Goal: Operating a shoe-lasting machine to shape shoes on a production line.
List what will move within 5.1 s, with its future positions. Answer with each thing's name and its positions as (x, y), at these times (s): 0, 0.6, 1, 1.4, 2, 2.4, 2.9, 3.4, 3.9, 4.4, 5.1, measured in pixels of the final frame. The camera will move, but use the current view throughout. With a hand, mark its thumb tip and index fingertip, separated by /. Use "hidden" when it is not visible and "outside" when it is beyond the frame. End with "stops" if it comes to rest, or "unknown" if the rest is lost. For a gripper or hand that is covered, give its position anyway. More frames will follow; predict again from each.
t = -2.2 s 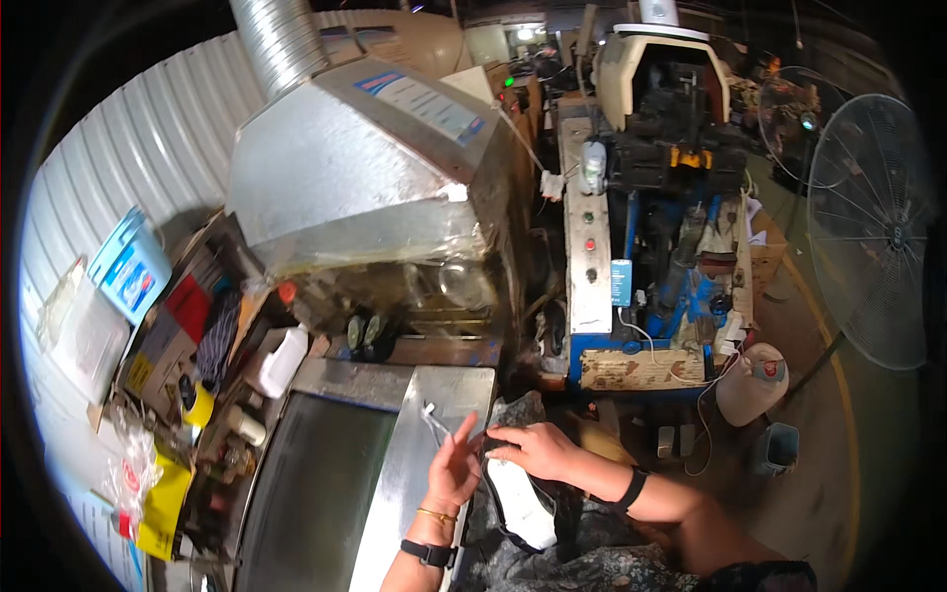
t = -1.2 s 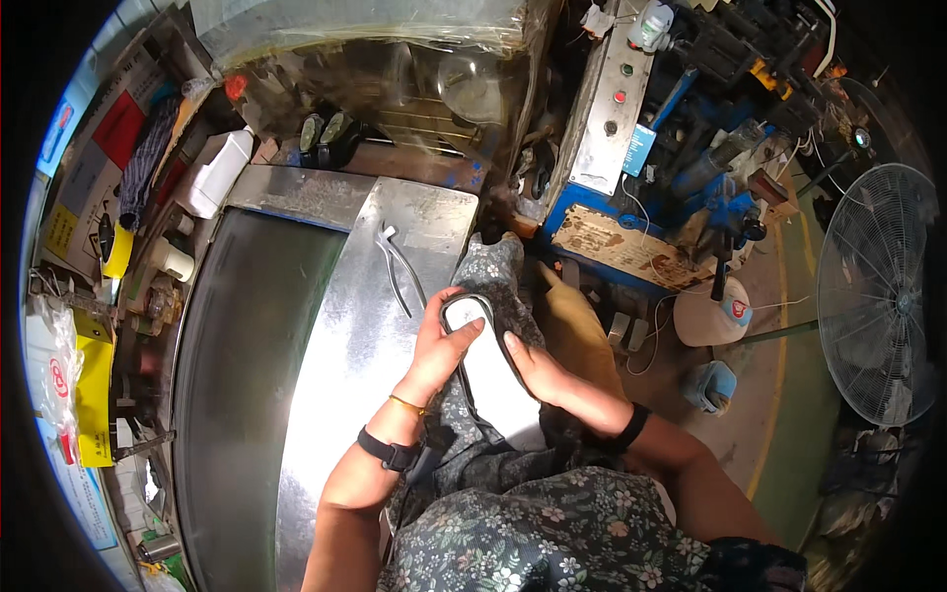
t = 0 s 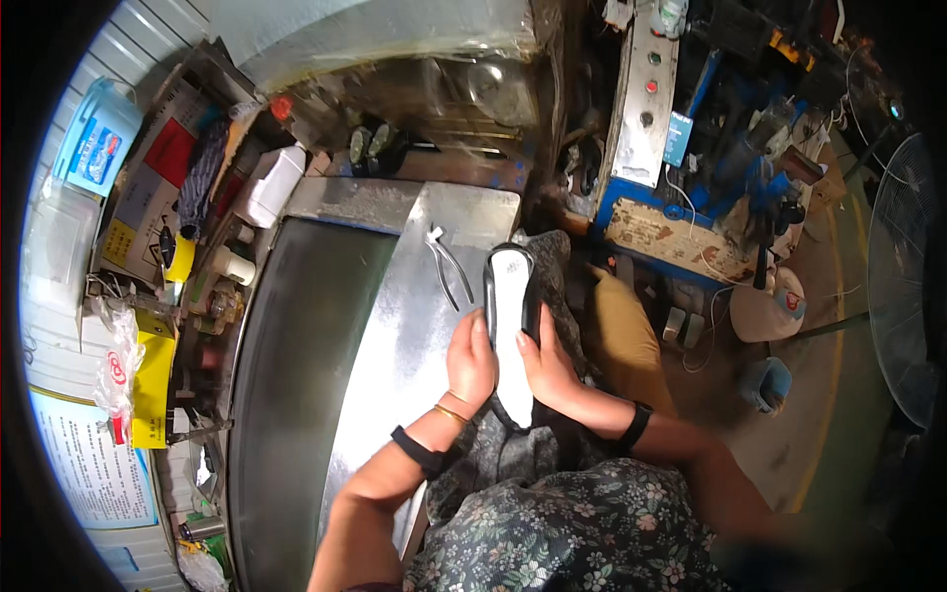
black shoe with white insole: (511, 333) (656, 240) (818, 99) (806, 89) (797, 90) (789, 70) (790, 60) stops
left hand: (483, 329)/(475, 312) (548, 362)/(549, 333) (538, 374)/(538, 362) (540, 373)/(540, 361) (540, 369)/(541, 357) (540, 368)/(541, 359) (532, 370)/(531, 360) (537, 370)/(536, 360) stops
right hand: (521, 340)/(544, 306) (667, 291)/(682, 219) (813, 134)/(821, 94) (804, 129)/(805, 89) (776, 127)/(790, 92) (772, 97)/(781, 68) (777, 78)/(786, 55) (775, 74)/(793, 61) (781, 70)/(800, 69) stops

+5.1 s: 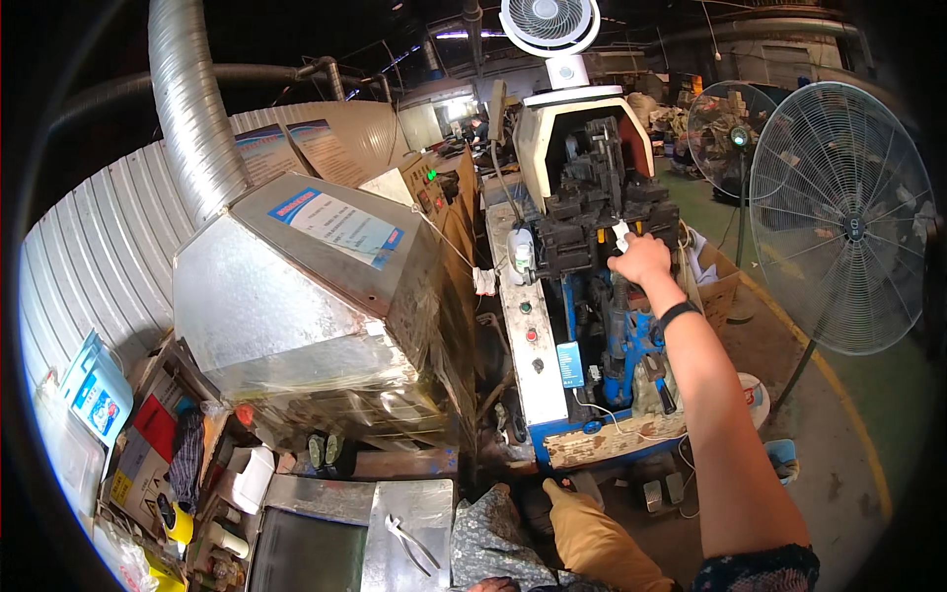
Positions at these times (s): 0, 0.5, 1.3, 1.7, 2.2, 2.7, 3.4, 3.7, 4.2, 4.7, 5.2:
black shoe with white insole: (623, 240) (632, 277) outside (414, 488) (359, 447) stops
left hand: outside/(513, 590) outside outside/(464, 588) outside/(399, 580) outside/(399, 579) outside outside outside outside outside unknown
right hand: (615, 263)/(632, 239) (635, 337)/(635, 294) outside (414, 482)/(412, 472) outside outside outside outside outside outside outside

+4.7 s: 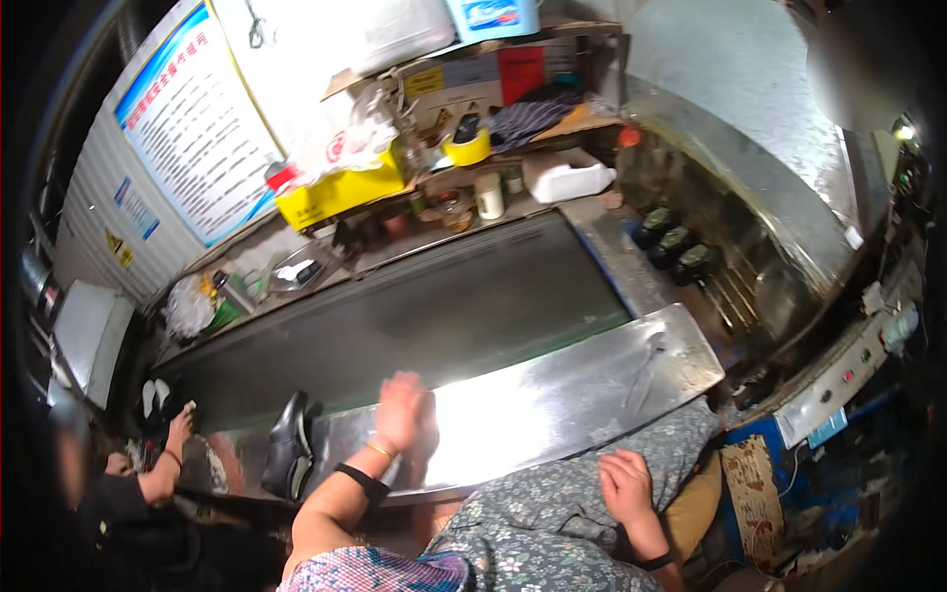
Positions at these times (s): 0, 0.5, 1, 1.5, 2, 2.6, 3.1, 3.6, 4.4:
black shoe with white insole: (290, 447) (310, 439) (415, 415) (683, 517) (687, 501) (679, 485) (671, 480) (668, 486) (667, 462)
left hand: (420, 419)/(417, 391) (350, 451)/(332, 437) (416, 450)/(407, 431) (677, 490)/(698, 421) (675, 466)/(692, 436) (683, 447)/(697, 418) (673, 449)/(680, 426) (673, 447)/(679, 424) (642, 445)/(645, 418)
right hand: (604, 475)/(602, 466) (604, 466)/(602, 458) (603, 451)/(609, 428) (694, 457)/(702, 438) (675, 462)/(685, 434) (680, 494)/(672, 495) (666, 473)/(671, 476) (649, 503)/(666, 493) (651, 473)/(676, 461)

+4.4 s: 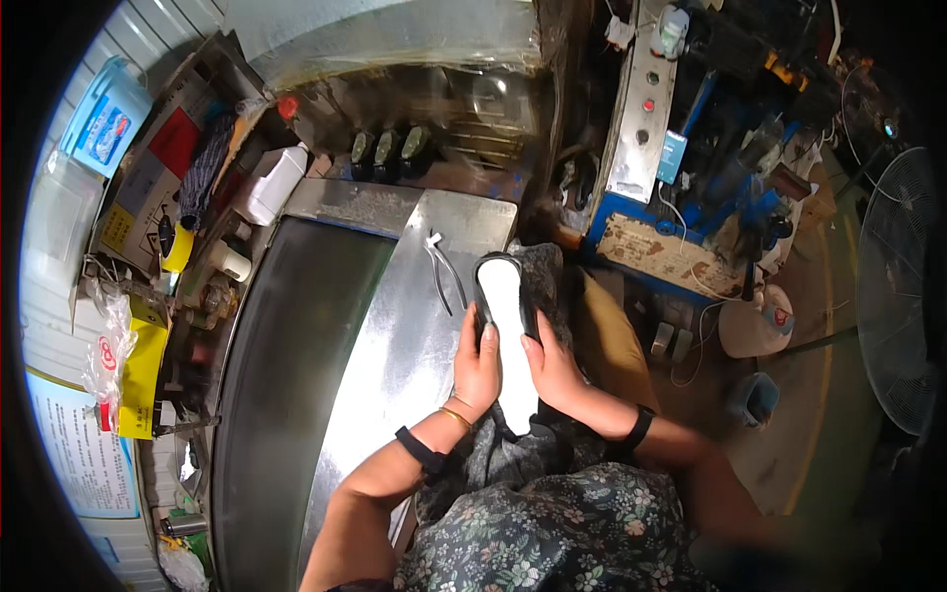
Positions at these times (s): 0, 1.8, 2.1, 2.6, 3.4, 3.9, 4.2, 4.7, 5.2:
black shoe with white insole: (507, 337) (795, 120) (787, 97) (792, 91) (792, 92) (797, 91) (795, 88) (796, 89) (795, 116)
left hand: (488, 335)/(473, 310) (532, 382)/(534, 368) stops
right hand: (524, 346)/(539, 314) (773, 158)/(789, 130) (768, 123)/(782, 101) (773, 111)/(786, 88) (774, 110)/(787, 88) (781, 97)/(801, 87) (780, 98)/(798, 89) (781, 100)/(799, 90) (778, 151)/(807, 129)

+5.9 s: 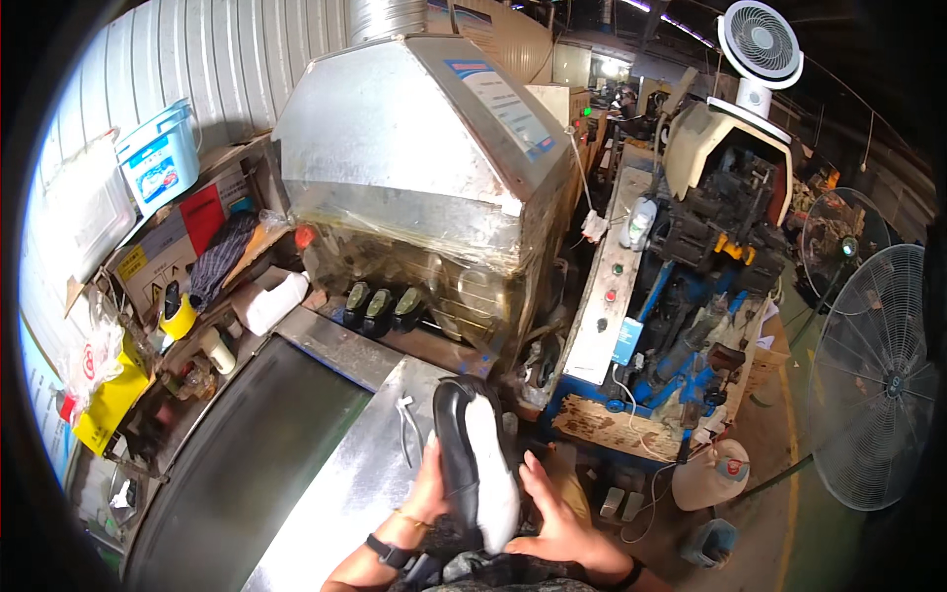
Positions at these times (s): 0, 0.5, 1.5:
black shoe with white insole: (476, 462) (463, 517) (432, 316)
left hand: (432, 433)/(475, 434) (388, 462)/(380, 447) (395, 475)/(385, 455)
right hand: (503, 546)/(522, 471) (527, 506)/(504, 505) (426, 540)/(419, 534)

